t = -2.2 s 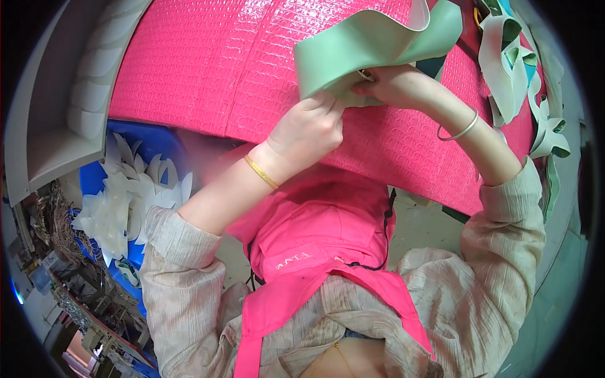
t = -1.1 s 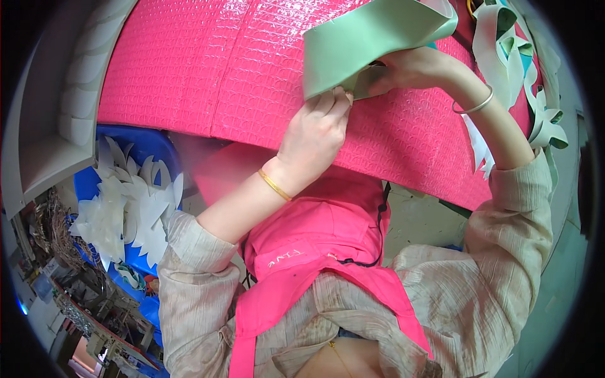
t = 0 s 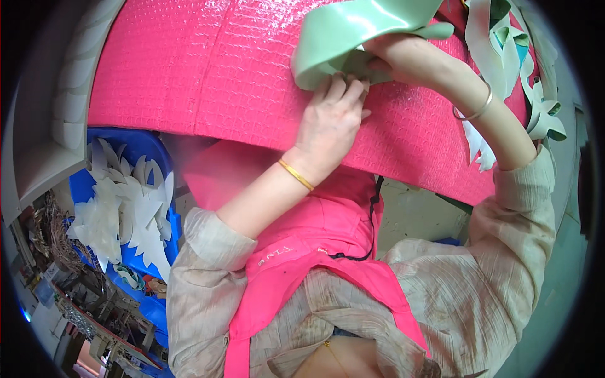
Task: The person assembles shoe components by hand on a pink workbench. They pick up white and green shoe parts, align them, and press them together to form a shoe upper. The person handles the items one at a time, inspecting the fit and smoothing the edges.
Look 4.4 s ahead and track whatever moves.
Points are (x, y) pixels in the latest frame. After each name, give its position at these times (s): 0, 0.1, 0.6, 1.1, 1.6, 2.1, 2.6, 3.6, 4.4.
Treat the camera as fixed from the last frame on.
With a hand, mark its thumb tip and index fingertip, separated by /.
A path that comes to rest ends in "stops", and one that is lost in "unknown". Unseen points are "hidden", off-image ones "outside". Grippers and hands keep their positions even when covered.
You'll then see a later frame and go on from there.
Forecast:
mint green shoe upper: (350, 28) (347, 25) (370, 34) (372, 37) (373, 45) (362, 30) (353, 36) (339, 41) (304, 81)
left hand: (365, 110)/(367, 81) (367, 110)/(369, 80) (381, 107)/(379, 78) (394, 108)/(389, 74) (308, 121)/(309, 97) (282, 84)/(283, 68) (346, 139)/(354, 121) (386, 139)/(387, 117) (273, 12)/(255, 23)
right hand: (374, 66)/(376, 57) (374, 62)/(374, 55) (391, 59)/(388, 48) (389, 57)/(373, 39) (342, 115)/(331, 72) (306, 100)/(306, 54) (404, 133)/(403, 117) (405, 121)/(384, 79) (340, 80)/(337, 70)

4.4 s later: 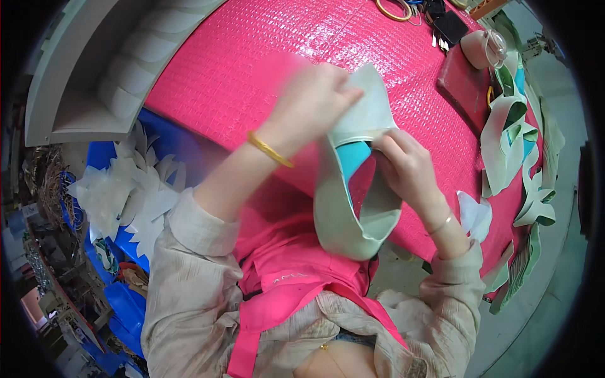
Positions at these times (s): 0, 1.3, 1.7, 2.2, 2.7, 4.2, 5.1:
mint green shoe upper: (357, 156) (359, 180) (344, 151) (349, 165) (348, 163) (360, 148) (384, 191)
left hand: (353, 95)/(334, 95) (317, 167)/(312, 152) (336, 259)/(323, 243) (345, 205)/(348, 181) (344, 201)/(349, 173) (358, 244)/(356, 233) (375, 188)/(387, 166)
right hand: (382, 162)/(383, 155) (399, 170)/(396, 161) (370, 133)/(367, 132) (366, 145)/(353, 123) (350, 149)/(347, 134) (384, 146)/(384, 135) (391, 146)/(394, 133)

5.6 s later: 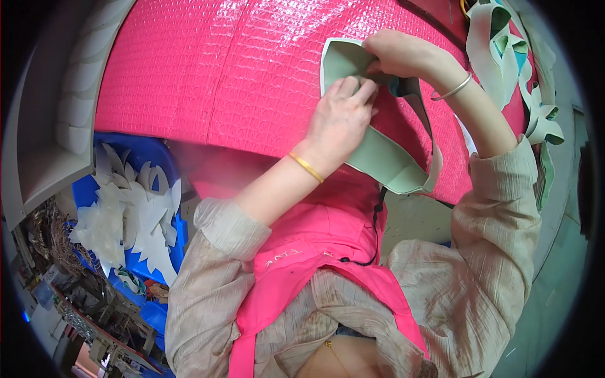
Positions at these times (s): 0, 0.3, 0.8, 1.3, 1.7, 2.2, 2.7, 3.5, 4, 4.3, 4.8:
mint green shoe upper: (372, 134) (372, 131) (401, 87) (366, 129) (370, 76) (371, 66) (379, 66) (396, 71) (404, 98) (403, 101) (403, 104)
left hand: (371, 115)/(371, 95) (376, 111)/(375, 94) (382, 103)/(381, 94) (414, 86)/(416, 76) (375, 116)/(376, 91) (377, 103)/(380, 82) (384, 102)/(388, 83) (393, 106)/(401, 84) (380, 105)/(395, 95) (378, 108)/(396, 97) (376, 110)/(397, 98)
right hand: (375, 69)/(374, 56) (386, 72)/(392, 62) (418, 104)/(417, 85) (412, 128)/(409, 115) (392, 78)/(395, 70) (389, 65)/(402, 63) (400, 77)/(402, 59) (426, 96)/(422, 63) (414, 140)/(405, 107) (412, 142)/(395, 112) (415, 150)/(407, 119)

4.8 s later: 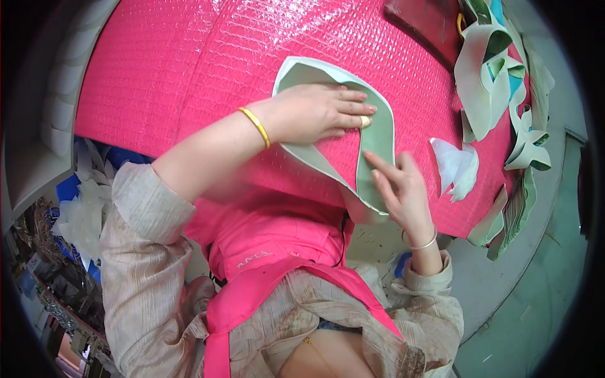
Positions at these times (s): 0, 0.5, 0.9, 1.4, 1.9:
mint green shoe upper: (373, 128) (328, 110) (334, 104) (348, 132) (338, 137)
left hand: (343, 132)/(368, 120) (332, 91)/(346, 63) (291, 106)/(296, 83) (268, 187)/(274, 168) (264, 180)/(275, 161)
right hand: (381, 175)/(376, 143) (348, 122)/(350, 79) (387, 114)/(384, 84) (375, 150)/(375, 124) (366, 144)/(352, 116)

